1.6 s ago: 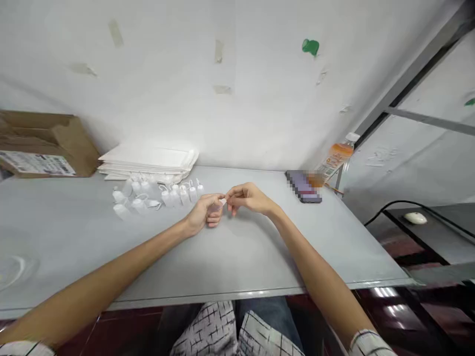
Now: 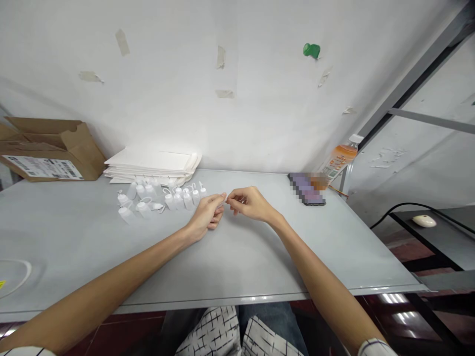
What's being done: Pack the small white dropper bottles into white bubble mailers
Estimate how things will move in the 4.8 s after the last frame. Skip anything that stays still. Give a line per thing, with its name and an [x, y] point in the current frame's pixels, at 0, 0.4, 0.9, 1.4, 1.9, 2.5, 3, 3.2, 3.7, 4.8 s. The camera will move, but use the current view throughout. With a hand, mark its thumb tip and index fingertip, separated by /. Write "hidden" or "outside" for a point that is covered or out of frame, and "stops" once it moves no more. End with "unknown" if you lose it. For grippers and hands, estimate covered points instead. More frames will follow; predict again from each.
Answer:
left hand: [229, 193]/[218, 206] [227, 195]/[219, 207] [226, 196]/[217, 206] [223, 196]/[219, 204] [229, 200]/[229, 197] [229, 197]/[226, 191] [232, 199]/[225, 196] [234, 201]/[224, 196] [232, 199]/[224, 195] [231, 196]/[228, 193]
right hand: [229, 202]/[229, 209] [231, 205]/[231, 215] [230, 208]/[230, 217] [230, 200]/[228, 202] [231, 194]/[231, 198] [231, 193]/[229, 198] [231, 197]/[229, 199] [232, 197]/[231, 200] [235, 198]/[231, 201] [230, 194]/[230, 194]

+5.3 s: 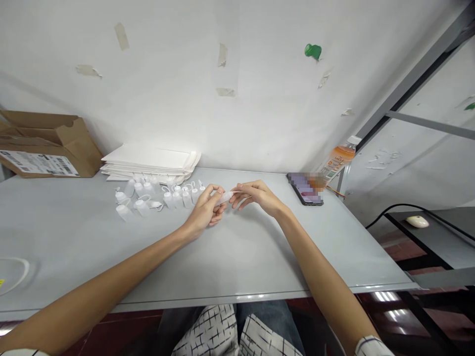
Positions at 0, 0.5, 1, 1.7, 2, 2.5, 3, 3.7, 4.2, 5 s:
left hand: [225, 188]/[223, 195] [224, 191]/[222, 198] [225, 193]/[222, 201] [223, 196]/[223, 201] [224, 194]/[224, 201] [221, 190]/[222, 198] [225, 194]/[225, 190] [231, 197]/[233, 190] [231, 193]/[235, 193] [231, 201]/[237, 193]
right hand: [235, 186]/[229, 197] [234, 206]/[226, 204] [233, 207]/[227, 208] [231, 207]/[230, 210] [231, 211]/[230, 210] [226, 206]/[226, 207] [231, 195]/[230, 194] [231, 195]/[232, 193] [234, 191]/[232, 191] [235, 197]/[238, 196]

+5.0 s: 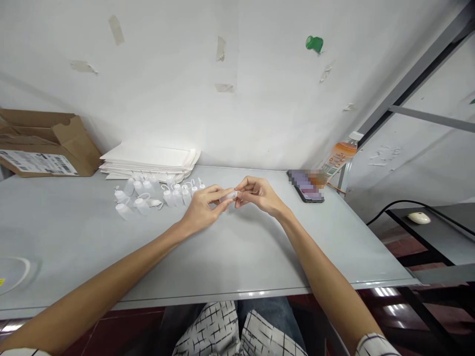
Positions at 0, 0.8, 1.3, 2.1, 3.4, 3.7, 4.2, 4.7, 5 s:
left hand: [231, 198]/[237, 191] [231, 191]/[231, 185] [231, 194]/[234, 187] [229, 196]/[237, 192] [232, 198]/[230, 194] [230, 197]/[227, 193] [233, 199]/[233, 188] [233, 203]/[230, 197] [234, 204]/[234, 199]
right hand: [235, 194]/[239, 193] [239, 190]/[237, 177] [237, 190]/[232, 190] [237, 191]/[236, 192] [250, 181]/[250, 183] [253, 177]/[252, 180] [251, 189]/[249, 189] [242, 195]/[240, 196] [239, 196]/[236, 195]

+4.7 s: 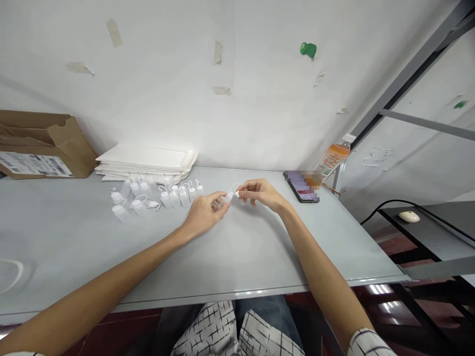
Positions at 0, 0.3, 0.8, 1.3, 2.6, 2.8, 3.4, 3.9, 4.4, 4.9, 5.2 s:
left hand: [230, 204]/[228, 198] [231, 205]/[231, 200] [231, 206]/[232, 205] [233, 200]/[226, 214] [228, 197]/[231, 205] [228, 196]/[229, 205] [229, 197]/[230, 205] [235, 200]/[235, 204] [232, 202]/[236, 200] [231, 196]/[234, 197] [234, 198]/[233, 207]
right hand: [238, 196]/[237, 197] [236, 197]/[233, 196] [234, 198]/[233, 200] [236, 201]/[232, 196] [237, 197]/[234, 195] [237, 200]/[235, 195] [234, 193]/[238, 201] [231, 186]/[244, 203] [228, 189]/[246, 204] [231, 185]/[242, 200] [230, 186]/[244, 201]

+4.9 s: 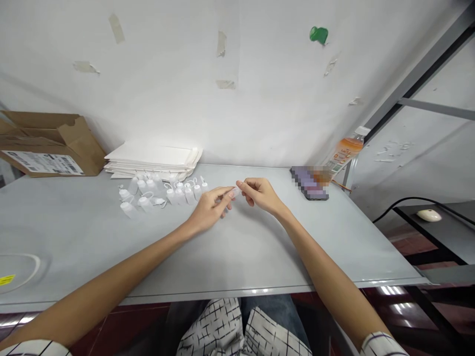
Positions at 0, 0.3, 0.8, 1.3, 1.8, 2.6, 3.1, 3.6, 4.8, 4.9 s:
left hand: [236, 193]/[239, 195] [239, 195]/[239, 204] [238, 194]/[237, 203] [240, 196]/[239, 210] [239, 195]/[235, 210] [239, 202]/[232, 195] [233, 206]/[232, 195] [237, 193]/[237, 200] stops
right hand: [236, 182]/[248, 197] [235, 183]/[250, 198] [236, 186]/[249, 198] [239, 185]/[251, 199] [237, 185]/[250, 199] [240, 180]/[243, 188] [242, 180]/[240, 182] [242, 184]/[242, 188] [235, 184]/[237, 190] [235, 184]/[237, 190]

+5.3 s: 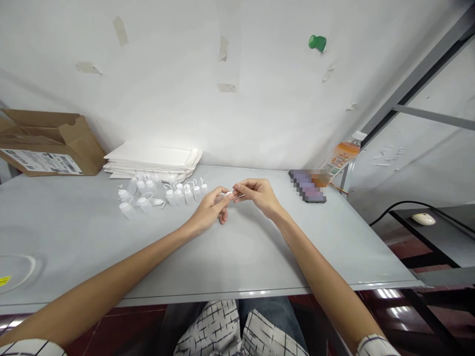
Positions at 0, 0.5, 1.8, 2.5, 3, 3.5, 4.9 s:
small white dropper bottle: [229, 195] [228, 196] [250, 185] [228, 195] [215, 194] stops
white bubble mailer: [154, 153] [154, 153] [154, 153] [154, 153] [170, 159] [163, 158] [169, 158]
left hand: [236, 194]/[232, 198] [236, 195]/[231, 198] [239, 198]/[238, 204] [183, 138]/[184, 143] [170, 167]/[183, 152] [172, 167]/[179, 157] [180, 151]/[181, 153]
right hand: [234, 185]/[234, 191] [233, 188]/[232, 191] [251, 178]/[248, 181] [232, 186]/[228, 187] [216, 186]/[213, 179] [230, 178]/[225, 174] [240, 176]/[236, 185]

